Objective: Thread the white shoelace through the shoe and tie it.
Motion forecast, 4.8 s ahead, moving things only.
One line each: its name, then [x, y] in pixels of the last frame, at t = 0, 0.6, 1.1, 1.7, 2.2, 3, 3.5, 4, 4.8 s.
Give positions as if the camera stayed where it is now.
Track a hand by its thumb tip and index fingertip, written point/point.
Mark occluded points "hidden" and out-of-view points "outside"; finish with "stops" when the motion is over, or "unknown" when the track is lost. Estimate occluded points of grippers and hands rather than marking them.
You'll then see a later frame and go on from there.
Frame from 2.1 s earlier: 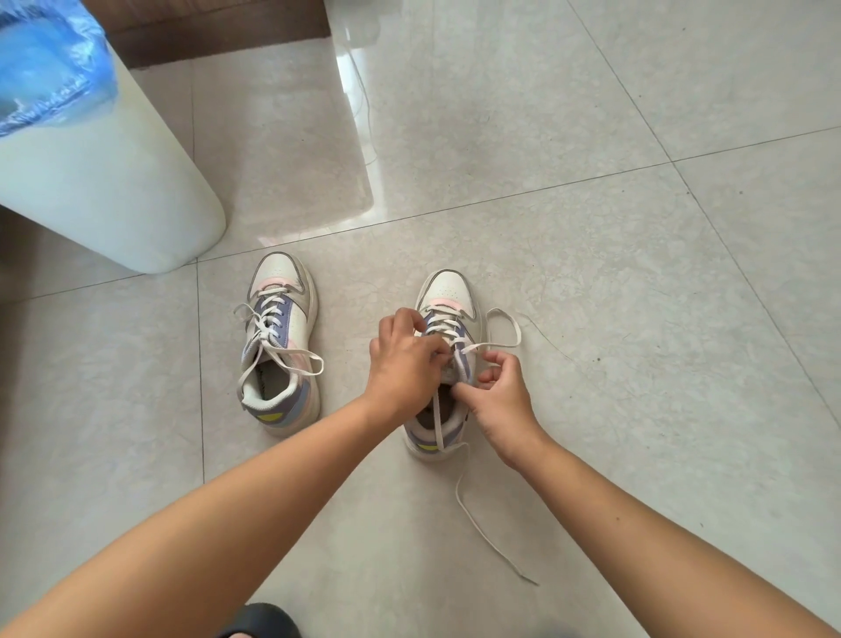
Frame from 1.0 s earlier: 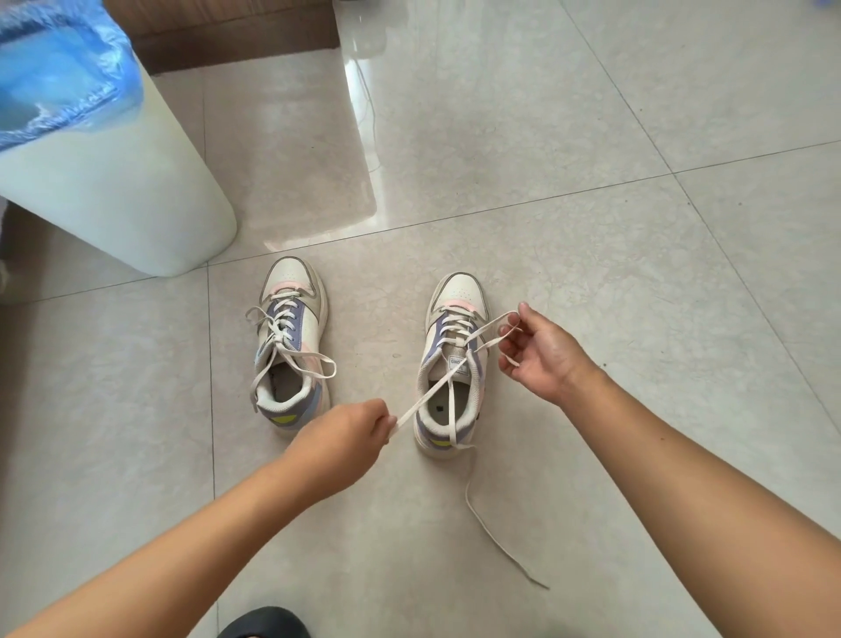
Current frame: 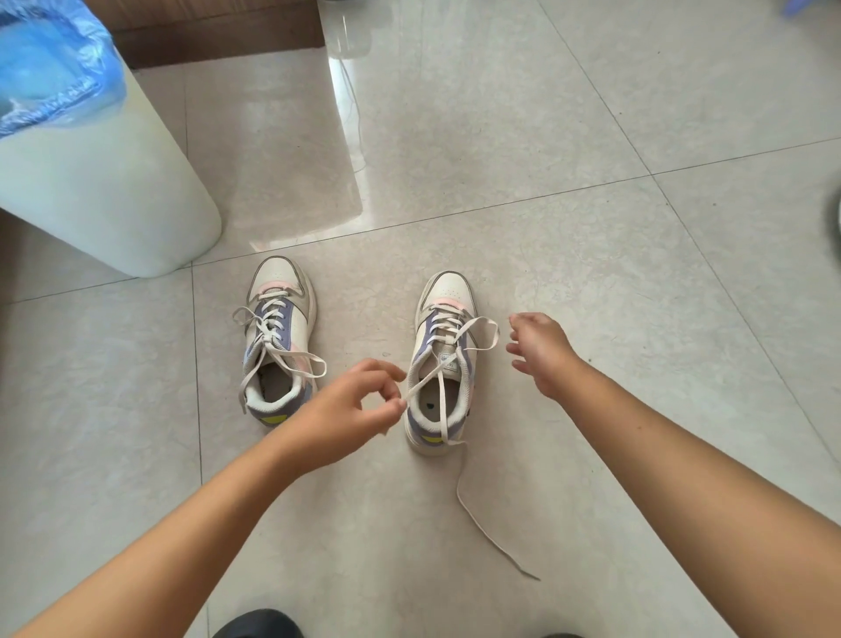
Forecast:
white and purple sneaker: [442, 362] [444, 356] [442, 359] [442, 368] [451, 378] stops
white shoelace: [443, 364] [443, 373] [442, 368] [448, 381] [447, 384] [455, 368] [455, 367] [454, 363] [449, 356]
left hand: [407, 396]/[394, 412] [425, 405]/[416, 416] [431, 395]/[421, 416] [401, 460]/[392, 477] [430, 381]/[413, 376] [416, 365]/[409, 387] [354, 288]/[345, 315] [224, 251]/[227, 243] [422, 351]/[416, 341]
right hand: [510, 323]/[506, 323] [455, 364]/[476, 357] [459, 343]/[472, 331] [463, 377]/[477, 371] [446, 398]/[452, 413] [499, 358]/[501, 380] [551, 388]/[560, 389] [570, 372]/[575, 377] [439, 375]/[448, 372]

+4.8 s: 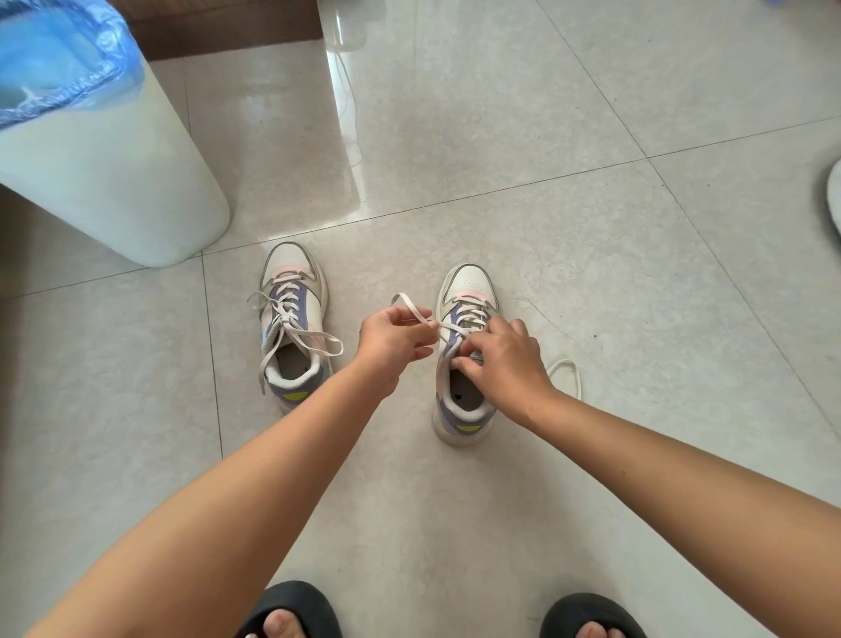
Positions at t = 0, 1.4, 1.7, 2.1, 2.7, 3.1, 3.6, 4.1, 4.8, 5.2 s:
white shoelace: [463, 332] [474, 360] [472, 351] [467, 354] [468, 349] [472, 342] [479, 342] [467, 334] [468, 343] [467, 342]
left hand: [436, 327]/[430, 317] [445, 368]/[437, 366] [446, 369]/[436, 367] [444, 369]/[438, 368] [443, 371]/[438, 371] [438, 370]/[433, 371] [438, 368]/[433, 372] [427, 369]/[421, 370] [458, 340]/[456, 336] [461, 342]/[458, 333]
right hand: [453, 350]/[462, 348] [537, 528]/[542, 519] [471, 378]/[487, 365] [475, 428]/[482, 420] [506, 331]/[507, 342] [599, 340]/[594, 343] [705, 351]/[674, 339] [775, 331]/[764, 345] [490, 338]/[503, 334] [481, 335]/[495, 332]

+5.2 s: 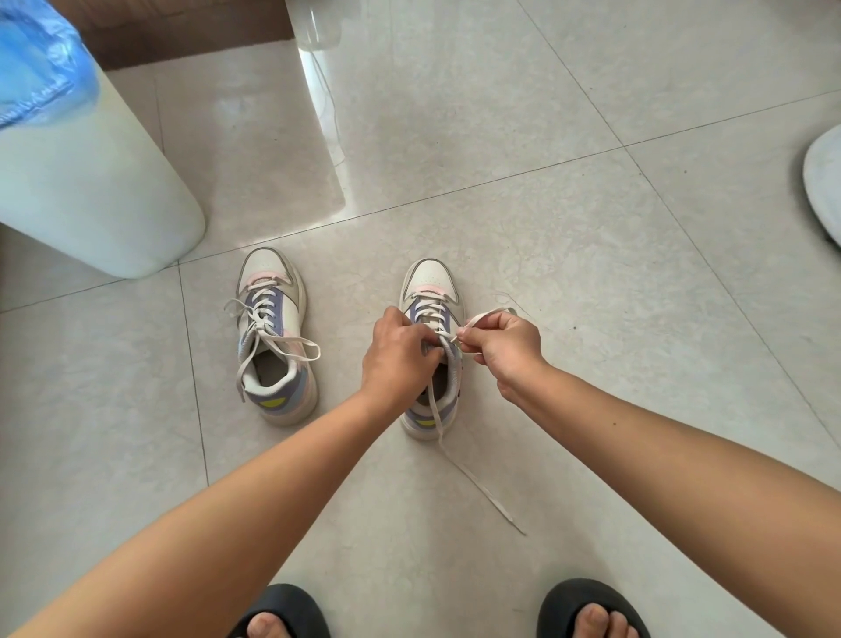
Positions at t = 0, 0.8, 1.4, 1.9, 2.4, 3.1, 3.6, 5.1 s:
white and purple sneaker: [430, 349] [432, 351] [430, 350] [424, 350] [422, 346] [424, 343] [427, 340] [430, 369]
white shoelace: [443, 341] [445, 347] [433, 382] [428, 378] [425, 373] [430, 343] [429, 344] [430, 373]
left hand: [437, 341]/[435, 332] [431, 346]/[432, 352] [416, 522]/[421, 534] [410, 510]/[409, 520] [413, 425]/[406, 445] [437, 353]/[424, 367] [438, 375]/[429, 389] [402, 320]/[405, 326]
right hand: [456, 333]/[469, 329] [443, 373]/[466, 353] [442, 370]/[456, 346] [437, 342]/[441, 341] [442, 329]/[436, 335] [444, 341]/[453, 333] [443, 360]/[455, 354] [447, 326]/[447, 327]

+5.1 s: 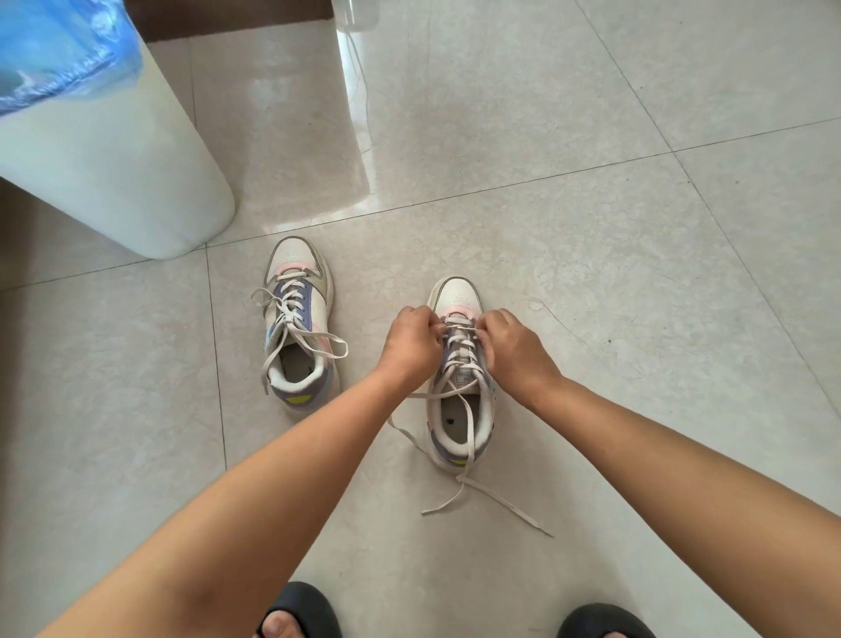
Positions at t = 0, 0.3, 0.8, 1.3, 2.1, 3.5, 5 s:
white and purple sneaker: [459, 375] [459, 373] [459, 372] [458, 380] [459, 386] [453, 385] [447, 393]
white shoelace: [459, 379] [458, 378] [459, 379] [457, 385] [458, 391] [453, 393] [448, 400]
left hand: [433, 322]/[435, 328] [446, 321]/[432, 333] [441, 328]/[436, 342] [456, 333]/[448, 345] [447, 333]/[438, 332] [428, 333]/[423, 333] [437, 344]/[434, 358]
right hand: [480, 331]/[478, 332] [469, 327]/[483, 343] [479, 338]/[479, 352] [459, 338]/[471, 349] [466, 344]/[475, 355] [465, 349]/[473, 355] [462, 354]/[465, 363]

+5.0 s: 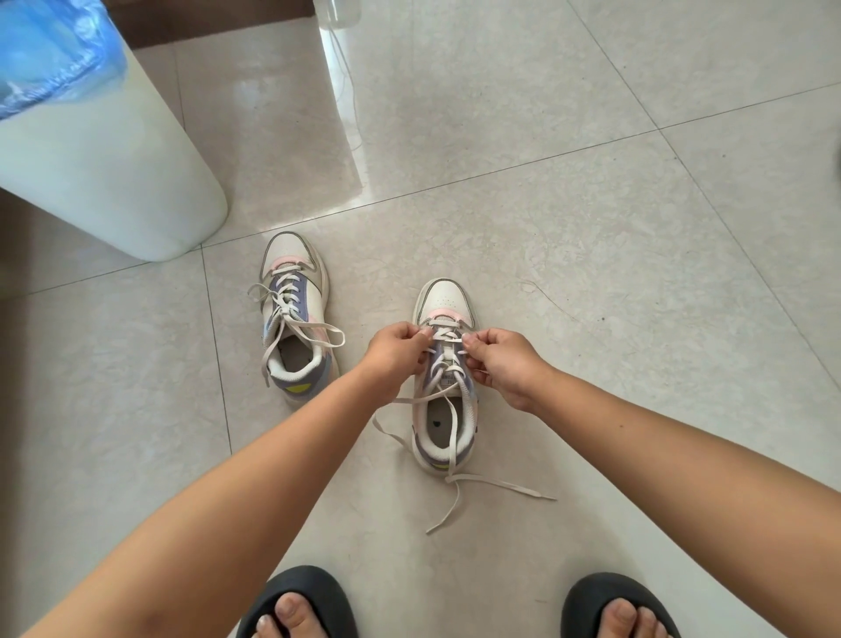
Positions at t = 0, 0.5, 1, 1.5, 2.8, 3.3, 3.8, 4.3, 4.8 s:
left hand: [432, 329]/[430, 342] [434, 350]/[430, 352] [413, 354]/[411, 369] [427, 347]/[415, 366] [437, 335]/[425, 358] [439, 329]/[434, 355] [435, 336]/[424, 360] [395, 361]/[399, 376] [443, 361]/[428, 369]
right hand: [457, 337]/[460, 346] [450, 345]/[459, 365] [492, 358]/[502, 373] [431, 353]/[451, 360] [437, 343]/[455, 354] [445, 332]/[456, 349] [466, 334]/[489, 352] [451, 356]/[471, 377] [459, 356]/[465, 358]

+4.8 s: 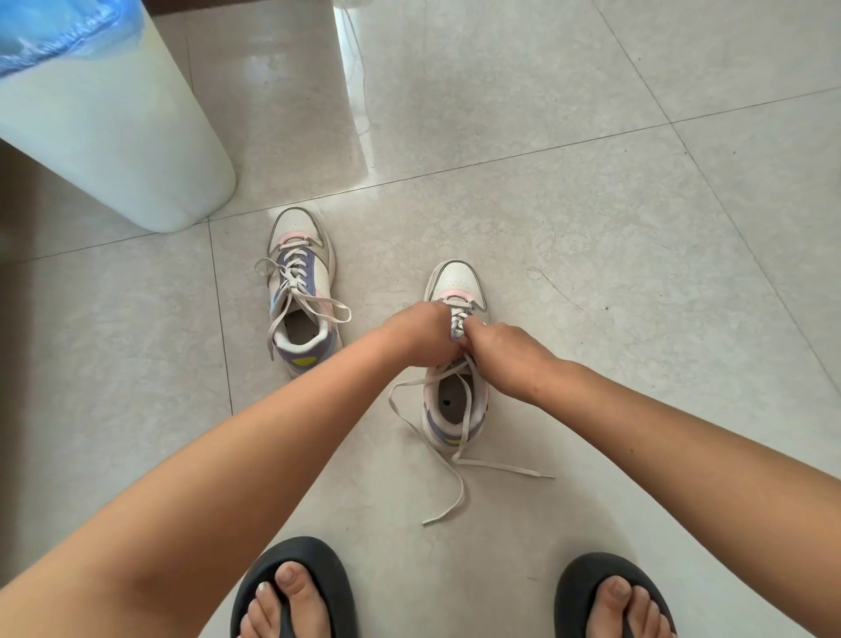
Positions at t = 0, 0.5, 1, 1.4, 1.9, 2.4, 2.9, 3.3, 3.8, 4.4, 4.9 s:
white shoelace: [455, 368] [457, 369] [459, 380] [459, 373] [459, 361] [460, 367] [469, 381] [467, 408] [471, 388] [470, 377] [471, 379]
left hand: [449, 341]/[434, 347] [422, 352]/[414, 359] [456, 346]/[441, 365] [448, 334]/[448, 360] [445, 375]/[421, 369] [461, 440]/[448, 448] [458, 382]/[428, 365] [489, 374]/[433, 359] [472, 379]/[444, 362] [453, 342]/[447, 345] [453, 336]/[442, 332]
right hand: [465, 336]/[470, 339] [491, 359]/[505, 369] [459, 345]/[476, 359] [463, 337]/[474, 355] [485, 364]/[496, 378] [439, 384]/[452, 411] [464, 403]/[470, 427] [464, 454]/[477, 525] [471, 449]/[521, 490] [460, 354]/[475, 340] [467, 353]/[483, 348]

